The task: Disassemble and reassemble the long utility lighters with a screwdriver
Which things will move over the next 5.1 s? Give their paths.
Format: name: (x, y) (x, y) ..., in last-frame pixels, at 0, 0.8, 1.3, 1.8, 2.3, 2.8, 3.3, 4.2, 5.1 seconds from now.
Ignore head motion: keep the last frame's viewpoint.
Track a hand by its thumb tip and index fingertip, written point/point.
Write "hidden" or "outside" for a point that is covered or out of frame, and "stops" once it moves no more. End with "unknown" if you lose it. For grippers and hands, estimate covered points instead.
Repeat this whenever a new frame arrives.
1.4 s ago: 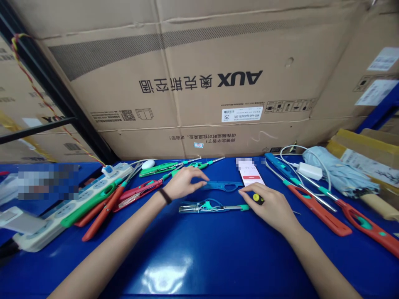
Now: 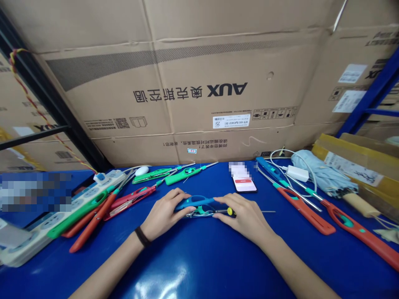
yellow and black screwdriver: (233, 213) (228, 218) (227, 220) stops
left hand: (194, 208)/(194, 199) (199, 212)/(200, 200) (195, 204)/(197, 194) (200, 218)/(209, 214) (196, 218)/(203, 216) (193, 218)/(197, 215) (191, 214)/(194, 216) stops
right hand: (218, 211)/(216, 200) (217, 215)/(210, 210) (216, 215)/(209, 214) stops

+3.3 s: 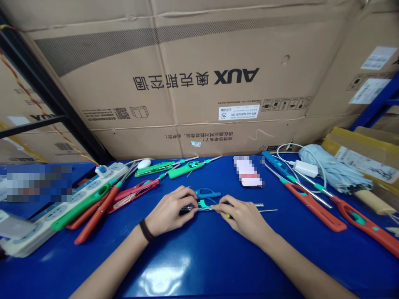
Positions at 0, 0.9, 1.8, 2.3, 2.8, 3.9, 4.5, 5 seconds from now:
left hand: (196, 208)/(199, 210) (196, 208)/(200, 210) (195, 209)/(197, 209) (186, 207)/(189, 206) (189, 210)/(190, 204) (185, 207)/(188, 205) (191, 211)/(189, 207) (188, 211)/(191, 206)

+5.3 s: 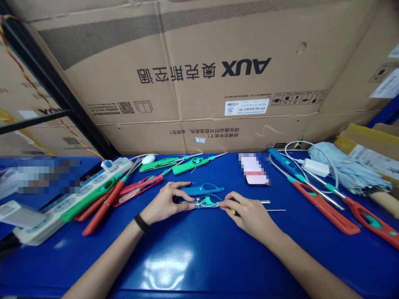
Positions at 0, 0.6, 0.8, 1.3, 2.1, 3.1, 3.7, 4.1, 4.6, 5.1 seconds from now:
yellow and black screwdriver: (236, 213) (239, 213) (239, 213) (236, 213) (237, 217) (227, 216) (247, 199) (244, 202) (242, 201) (245, 200)
left hand: (193, 207)/(194, 201) (193, 205)/(195, 202) (193, 206)/(198, 202) (194, 203)/(199, 203) (190, 201)/(200, 203) (192, 202)/(199, 205) (191, 202)/(199, 200) (191, 194)/(196, 190) (191, 194)/(192, 185) (188, 197)/(189, 188)
right hand: (225, 207)/(217, 205) (228, 207)/(219, 206) (227, 206)/(220, 206) (227, 207)/(220, 206) (229, 208)/(217, 206) (218, 207)/(213, 202) (234, 191)/(228, 190) (232, 193)/(228, 193) (232, 195)/(226, 196) (234, 192)/(229, 194)

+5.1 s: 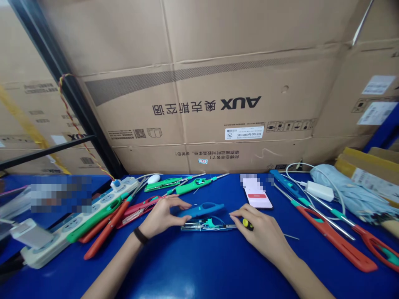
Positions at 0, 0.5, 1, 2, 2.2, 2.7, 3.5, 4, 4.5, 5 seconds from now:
yellow and black screwdriver: (248, 224) (245, 229) (247, 228) (250, 228) (250, 228) (250, 229) (252, 226) (236, 234) (239, 236) (240, 236)
blue lighter casing cover: (202, 210) (207, 224) (207, 222) (208, 221) (208, 221) (209, 224) stops
left hand: (191, 219)/(192, 209) (199, 234)/(203, 221) (202, 234)/(205, 218) (203, 233)/(205, 217) (203, 233)/(205, 217) (202, 233)/(205, 218) (205, 233)/(207, 220) (207, 235)/(209, 221) (207, 236)/(209, 221) (202, 236)/(211, 221)
right hand: (236, 216)/(232, 218) (232, 228)/(227, 221) (235, 229)/(234, 228) (239, 226)/(235, 227) (240, 227)/(235, 229) (241, 228)/(237, 232) (238, 230)/(232, 220) (226, 231)/(220, 219) (226, 230)/(220, 226) (226, 232)/(219, 227)

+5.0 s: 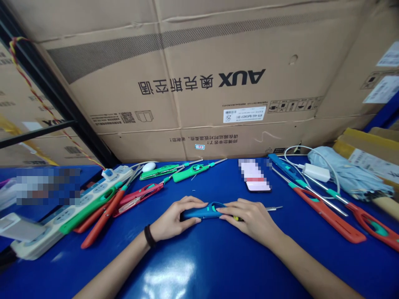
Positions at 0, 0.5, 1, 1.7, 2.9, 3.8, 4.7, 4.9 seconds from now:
yellow and black screwdriver: (238, 218) (236, 222) (236, 220) (234, 222) (237, 216) (248, 213) (249, 213) (244, 214)
blue lighter casing cover: (207, 211) (206, 214) (205, 217) (203, 216) (210, 210) (219, 212) stops
blue lighter body with mechanism and metal nozzle: (216, 214) (216, 216) (214, 216) (210, 217) (217, 212) (225, 214) stops
left hand: (201, 220)/(209, 206) (195, 224)/(211, 212) (191, 229)/(208, 214) (183, 230)/(198, 220) (206, 218)/(206, 208) (216, 218)/(221, 206) stops
right hand: (224, 215)/(217, 211) (222, 218)/(216, 215) (220, 219)/(213, 216) (220, 218)/(210, 214) (226, 213)/(215, 205) (238, 210)/(235, 211) (236, 213)/(232, 212) (234, 213)/(232, 211)

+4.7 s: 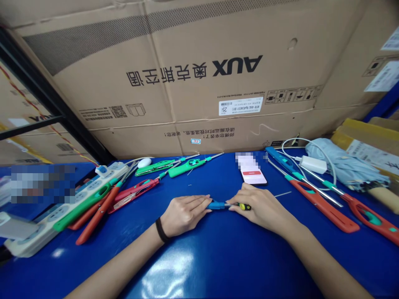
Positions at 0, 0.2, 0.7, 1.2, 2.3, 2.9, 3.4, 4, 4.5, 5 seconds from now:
yellow and black screwdriver: (245, 207) (240, 207) (237, 205) (236, 209) (238, 207) (237, 209) (236, 213) (235, 214) (239, 209) (239, 208)
left hand: (210, 211)/(214, 202) (210, 210)/(214, 201) (210, 210)/(215, 198) (207, 210)/(214, 205) (210, 211)/(214, 201) (205, 208)/(211, 204) (205, 213)/(212, 208) (206, 216)/(215, 212) (207, 211)/(213, 202) (210, 211)/(214, 202)
right hand: (232, 207)/(228, 206) (230, 207)/(228, 205) (223, 207)/(220, 201) (223, 209)/(219, 203) (225, 205)/(220, 201) (224, 208)/(220, 203) (222, 211)/(218, 206) (221, 212)/(218, 208) (225, 207)/(220, 203) (225, 206)/(220, 202)

